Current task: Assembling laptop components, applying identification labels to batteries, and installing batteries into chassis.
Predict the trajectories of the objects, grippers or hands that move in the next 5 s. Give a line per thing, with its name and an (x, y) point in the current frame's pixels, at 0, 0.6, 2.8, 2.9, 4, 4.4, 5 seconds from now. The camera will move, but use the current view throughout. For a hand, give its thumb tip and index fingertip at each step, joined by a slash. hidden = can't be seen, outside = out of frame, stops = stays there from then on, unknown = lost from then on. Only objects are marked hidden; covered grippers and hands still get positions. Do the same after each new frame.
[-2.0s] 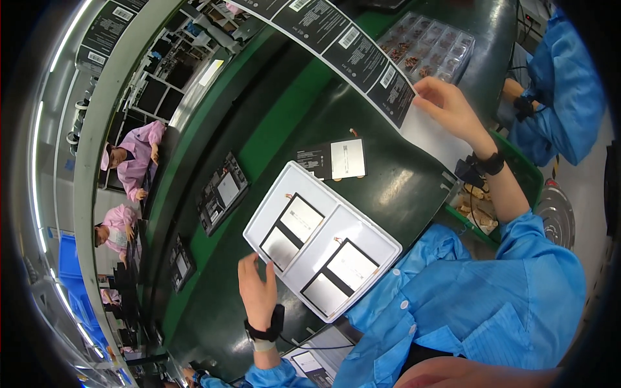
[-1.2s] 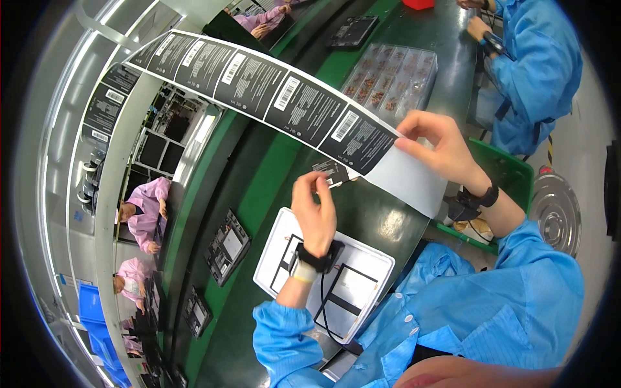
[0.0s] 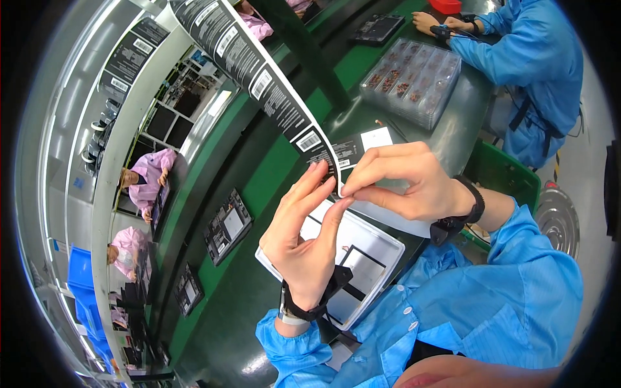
long backing strip of black labels: (278, 105) (277, 112) (357, 161) stops
black barcode label: (316, 153) (313, 156) (309, 219) (308, 219) (295, 235) stops
black barcode label: (278, 103) (274, 106) (361, 86) stops
flat silver battery with black edges: hidden hidden (311, 234) (313, 231) (313, 216) stops
left hand: (347, 200)/(329, 177) (342, 200)/(332, 189) (309, 255)/(286, 237) (310, 252)/(288, 234) (306, 272)/(295, 249) (307, 272)/(295, 248) (305, 269)/(302, 246)
right hand: (358, 197)/(349, 193) (360, 198)/(350, 189) (329, 202)/(333, 200) (328, 201)/(332, 199) (315, 221)/(318, 221) stops

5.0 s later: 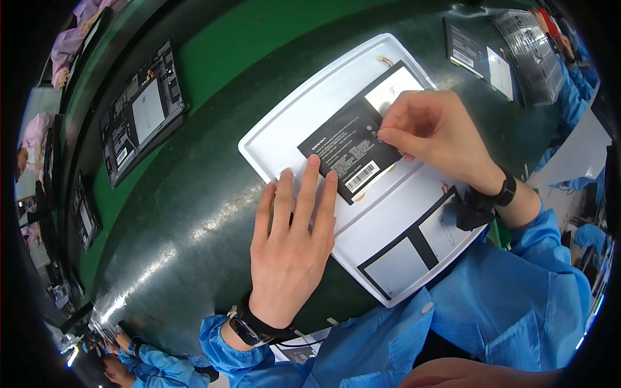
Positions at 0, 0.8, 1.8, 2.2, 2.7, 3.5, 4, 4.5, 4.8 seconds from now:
long backing strip of black labels: (577, 153) (577, 153) (577, 153) (577, 153) hidden hidden (567, 127) stops
black barcode label: (349, 150) (349, 143) (351, 121) stops
black barcode label: hidden hidden hidden hidden hidden hidden (580, 84) (483, 247) (467, 192)
left hand: (319, 220)/(331, 178) (320, 216)/(346, 188) (309, 222)/(338, 180) (323, 193)/(329, 131) unknown
right hand: (386, 137)/(391, 135) (396, 141)/(405, 120) (452, 244)/(445, 198) unknown

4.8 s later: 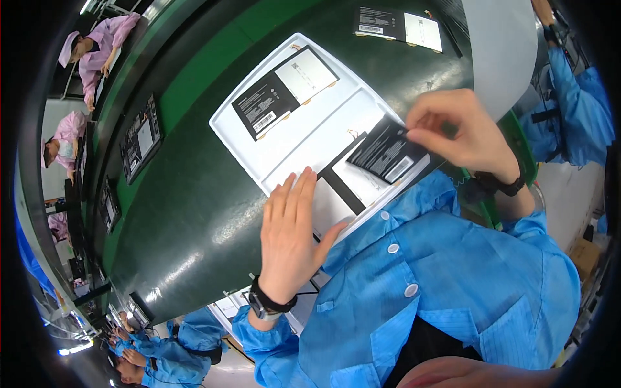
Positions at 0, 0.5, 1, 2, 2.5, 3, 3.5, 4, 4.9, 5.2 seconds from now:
black barcode label: (388, 151) (387, 131) (334, 180) (329, 187) (329, 187) (328, 181) (340, 169) (333, 185) stops
left hand: (337, 223)/(322, 181) (344, 213)/(324, 180) (321, 229)/(312, 207) (320, 232)/(311, 210) (318, 232)/(310, 209) (330, 217)/(283, 177) (343, 226)/(292, 183) (318, 228)/(302, 200) stops
right hand: (414, 133)/(417, 130) (406, 118)/(410, 117) (347, 166)/(354, 163) (347, 173)/(351, 172) (346, 172)/(351, 171) (344, 172)/(351, 170) (355, 155)/(359, 152) (348, 170)/(354, 169) stops

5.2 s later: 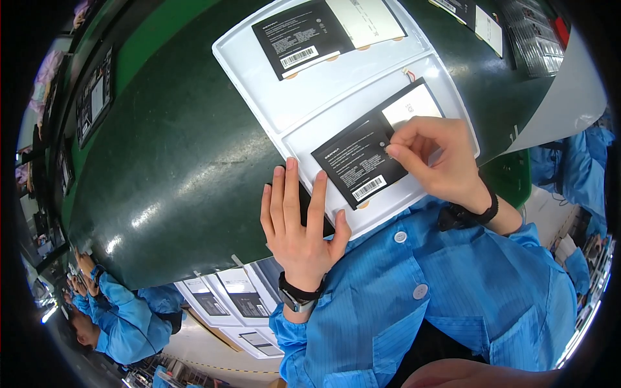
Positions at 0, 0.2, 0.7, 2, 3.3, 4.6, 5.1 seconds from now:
right hand: (392, 149)/(397, 150) (392, 150)/(397, 150) (391, 149)/(396, 148) (380, 212)/(374, 129) (509, 57)/(518, 39) unknown

